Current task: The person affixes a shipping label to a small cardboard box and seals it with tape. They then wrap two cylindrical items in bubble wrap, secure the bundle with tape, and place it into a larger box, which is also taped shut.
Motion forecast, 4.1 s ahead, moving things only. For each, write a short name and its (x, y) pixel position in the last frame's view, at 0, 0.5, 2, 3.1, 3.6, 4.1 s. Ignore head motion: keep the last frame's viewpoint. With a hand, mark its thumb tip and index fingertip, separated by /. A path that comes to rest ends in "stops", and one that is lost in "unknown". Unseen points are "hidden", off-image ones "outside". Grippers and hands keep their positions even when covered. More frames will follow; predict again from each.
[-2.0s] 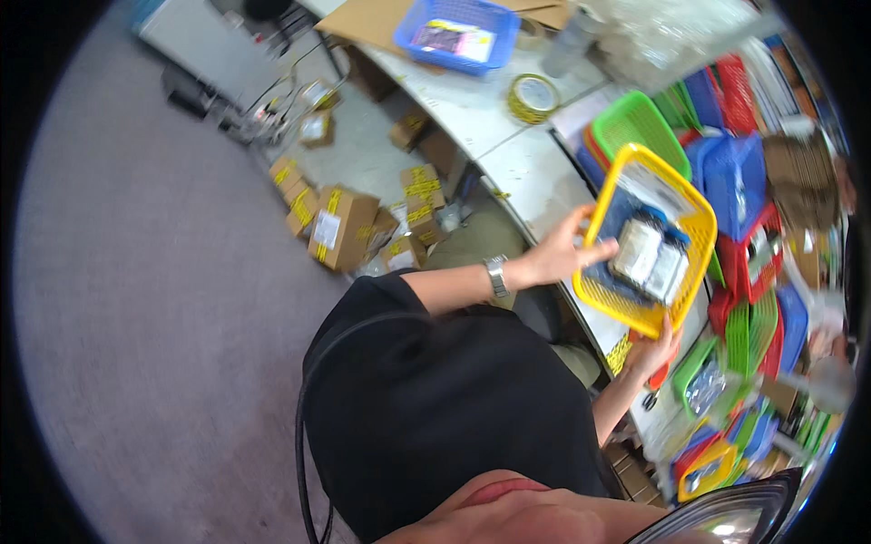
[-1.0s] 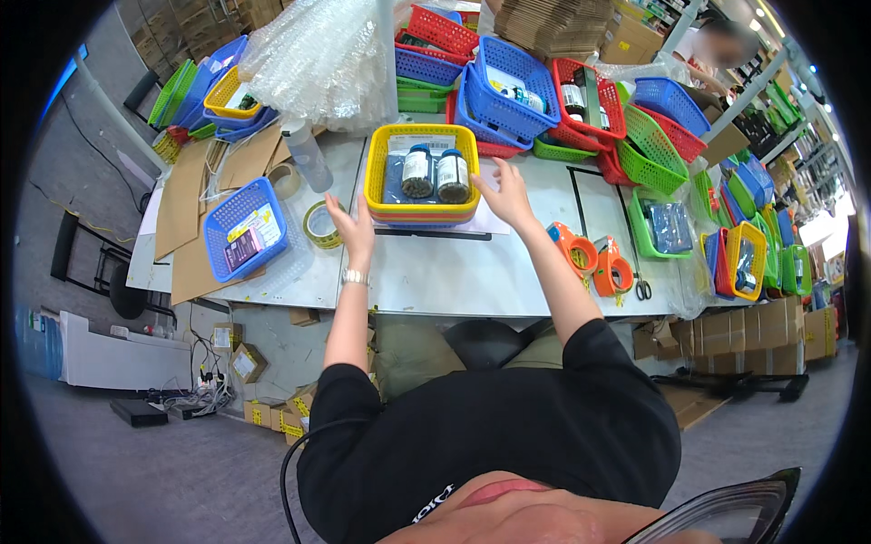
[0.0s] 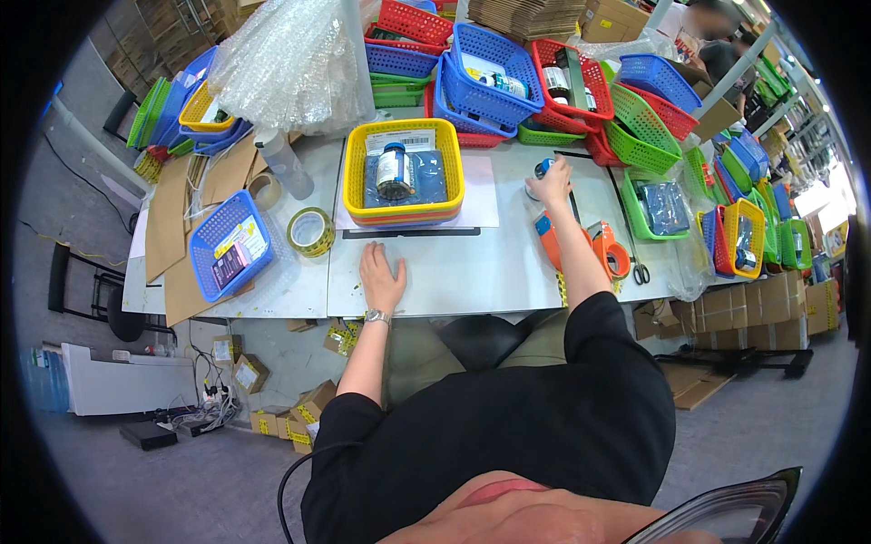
blue-capped bottle: (393, 171) (396, 166) (573, 190) stops
dark blue plastic packet: (421, 178) (421, 178) (388, 146) (577, 155) stops
white shipping label: (404, 141) (404, 141) (404, 141) (397, 171) (393, 168) (404, 167)
right hand: (526, 174)/(555, 150) (370, 171)/(395, 148) (411, 153)/(410, 146) (405, 156)/(436, 141) (405, 151)/(432, 141) (429, 107)/(435, 102)

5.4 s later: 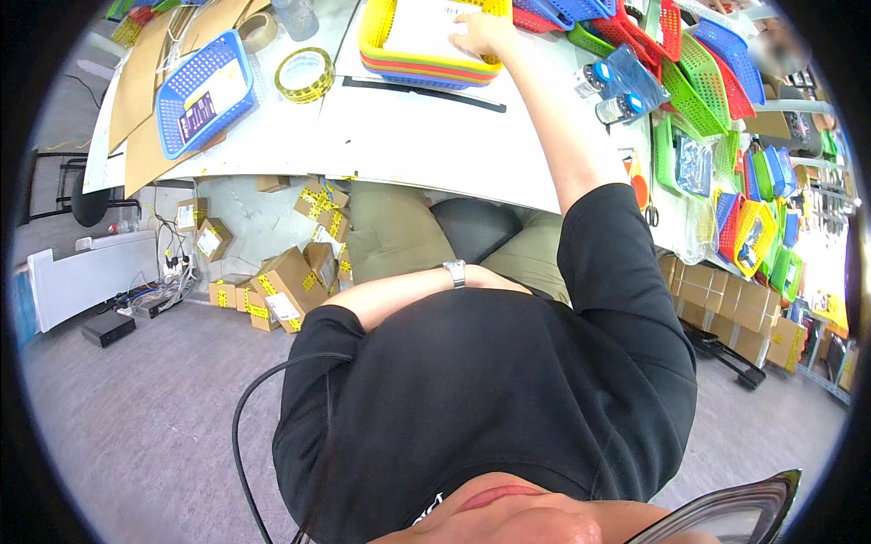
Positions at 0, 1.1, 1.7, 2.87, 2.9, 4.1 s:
bubble wrap sheet: (695, 228) (695, 228) (695, 228) (695, 228) (695, 228) (723, 228)
left hand: (523, 300)/(538, 304) (491, 253)/(495, 245) (436, 216)/(431, 210) (428, 215)/(425, 205) (426, 211)/(423, 202) (428, 200)/(425, 197)
right hand: (447, 37)/(457, 20) (414, 62)/(420, 31) (420, 72)/(428, 61) (448, 120)/(451, 91) (453, 129)/(455, 102) (715, 249)/(713, 254)

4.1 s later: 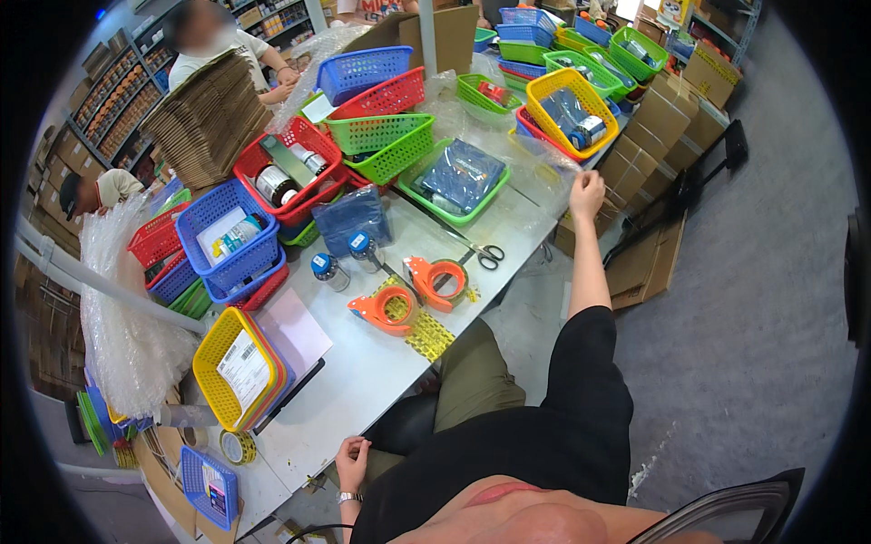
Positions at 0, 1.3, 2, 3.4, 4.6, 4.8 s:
bubble wrap sheet: (544, 166) (400, 433) (319, 464) (280, 458) (278, 337) (294, 346)
orange tape dispenser: (385, 309) (385, 309) (375, 312) (375, 313) (337, 331) (337, 331)
left hand: (364, 442)/(362, 441) (342, 361)/(380, 333) (336, 450)/(295, 434) (282, 471)/(269, 460) (365, 377)/(347, 357) (393, 386)/(365, 360)
right hand: (572, 176)/(578, 179) (445, 362)/(433, 345) (391, 336)/(379, 296) (394, 318)/(381, 275) (248, 232)/(258, 187) (268, 237)/(280, 189)

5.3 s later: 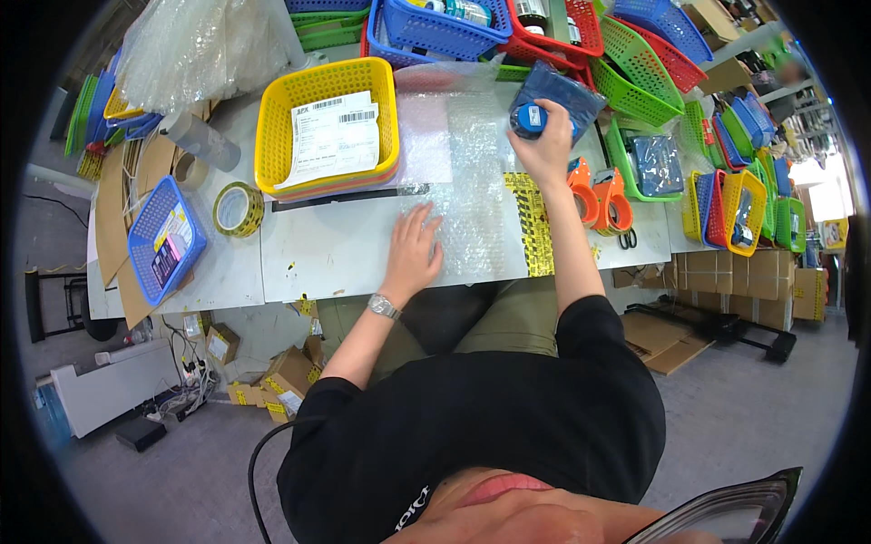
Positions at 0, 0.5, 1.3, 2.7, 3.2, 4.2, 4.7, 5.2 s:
blue-capped bottle: (528, 122) (461, 229) (463, 238) (468, 233) (460, 242) (468, 224) (467, 220) (455, 215)
blue-capped bottle: (548, 136) (548, 136) (445, 197) (466, 199) (458, 221) (472, 197) (471, 191) (461, 176)
bubble wrap sheet: (456, 177) (466, 172) (466, 172) (467, 179) (467, 187) (470, 174) (475, 161) (480, 169)
left hand: (444, 248)/(442, 218) (436, 250)/(419, 206) (437, 257)/(426, 221) (484, 235)/(480, 191) (466, 213)/(468, 213) (464, 220)/(473, 176) (463, 215)/(472, 171) (465, 197)/(463, 143)
right hand: (512, 133)/(532, 103) (488, 194)/(492, 143) (451, 214)/(432, 177) (483, 277)/(485, 272) (486, 224)/(484, 218) (478, 171)/(472, 149) (492, 121)/(509, 92) (465, 233)/(460, 156)

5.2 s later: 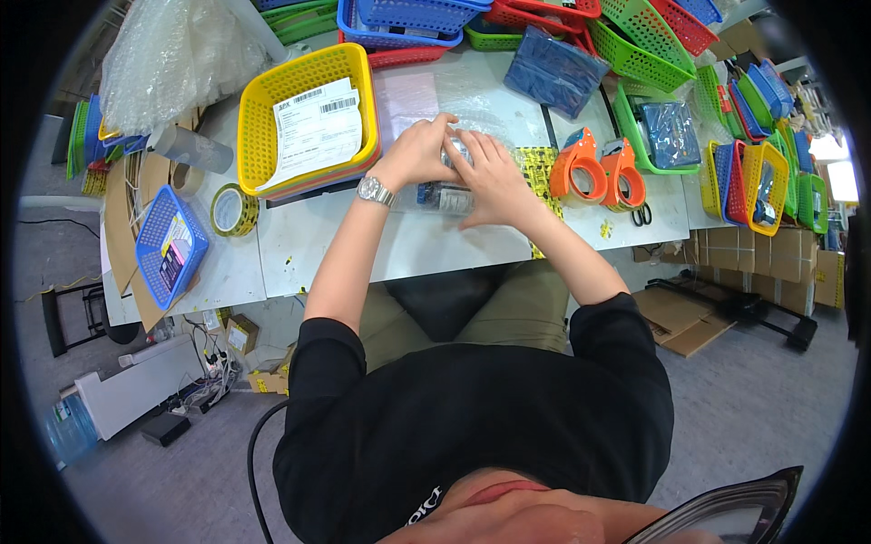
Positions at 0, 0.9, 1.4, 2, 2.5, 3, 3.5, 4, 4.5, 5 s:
blue-capped bottle: (448, 199) (454, 221) (462, 222) (461, 223) (456, 230) (457, 232) (450, 221) (458, 209) (464, 199) (457, 195)
blue-capped bottle: (453, 156) (451, 180) (460, 182) (458, 185) (451, 194) (454, 196) (448, 203) (470, 179) (464, 161) (455, 161)
bubble wrap sheet: (459, 152) (458, 168) (463, 174) (459, 178) (458, 187) (459, 185) (458, 186) (469, 173) (465, 175) (458, 178)
left hand: (459, 179)/(453, 121) (458, 194)/(454, 157) (426, 181)/(429, 169) (424, 178)/(426, 172) (430, 193)/(424, 177) (427, 156)/(395, 152) (446, 253)/(444, 185) (445, 204)/(444, 162) (449, 186)/(427, 174) (432, 183)/(421, 198)
right hand: (462, 217)/(448, 137) (461, 240)/(453, 161) (482, 186)/(485, 162) (473, 240)/(472, 171) (477, 242)/(454, 189) (462, 250)/(452, 185) (464, 235)/(451, 172) (506, 212)/(480, 150) (485, 210)/(499, 162) (475, 227)/(459, 143)

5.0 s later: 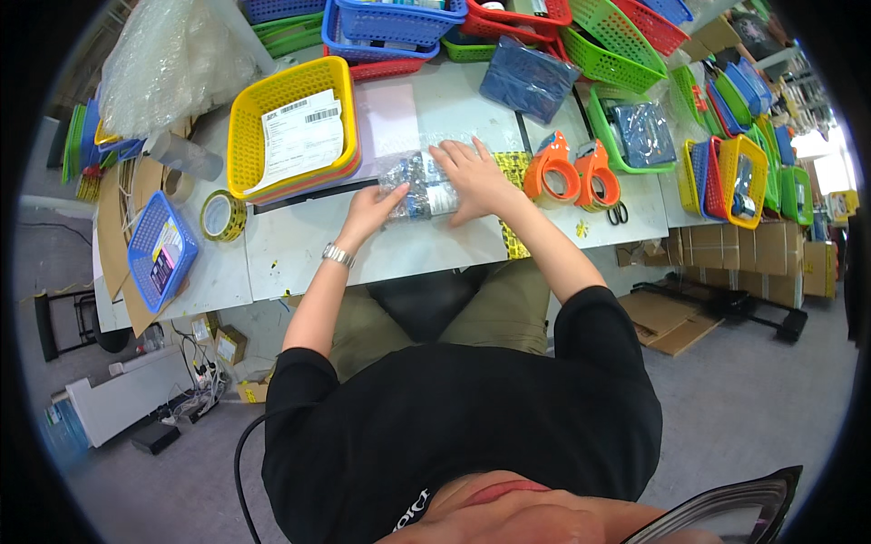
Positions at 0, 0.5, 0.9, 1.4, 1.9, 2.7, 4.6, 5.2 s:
blue-capped bottle: (434, 200) (432, 233) (435, 245) (437, 249) (440, 206) (431, 198) (427, 206) hidden
blue-capped bottle: (431, 167) (427, 199) (430, 209) (433, 213) (448, 181) (435, 166) (440, 160) (442, 163)
bubble wrap sheet: (435, 184) (429, 213) (433, 223) (434, 228) (447, 190) (433, 179) stops
orange tape dispenser: (551, 171) (551, 171) (551, 171) (551, 171) (551, 171) (551, 163) (492, 223) (483, 211)
left hand: (410, 189)/(400, 205) (399, 203)/(385, 206) (425, 180)/(415, 168) (433, 189)/(424, 177) (430, 202)/(437, 165) (440, 192)/(425, 153) (441, 188)/(428, 139) (446, 191)/(460, 141)
right hand: (452, 230)/(435, 150) (445, 256)/(435, 173) (445, 259)/(435, 183) (441, 268)/(438, 187) (451, 207)/(444, 162) (515, 163)/(553, 145) (496, 260)/(505, 201) (484, 238)/(489, 192)

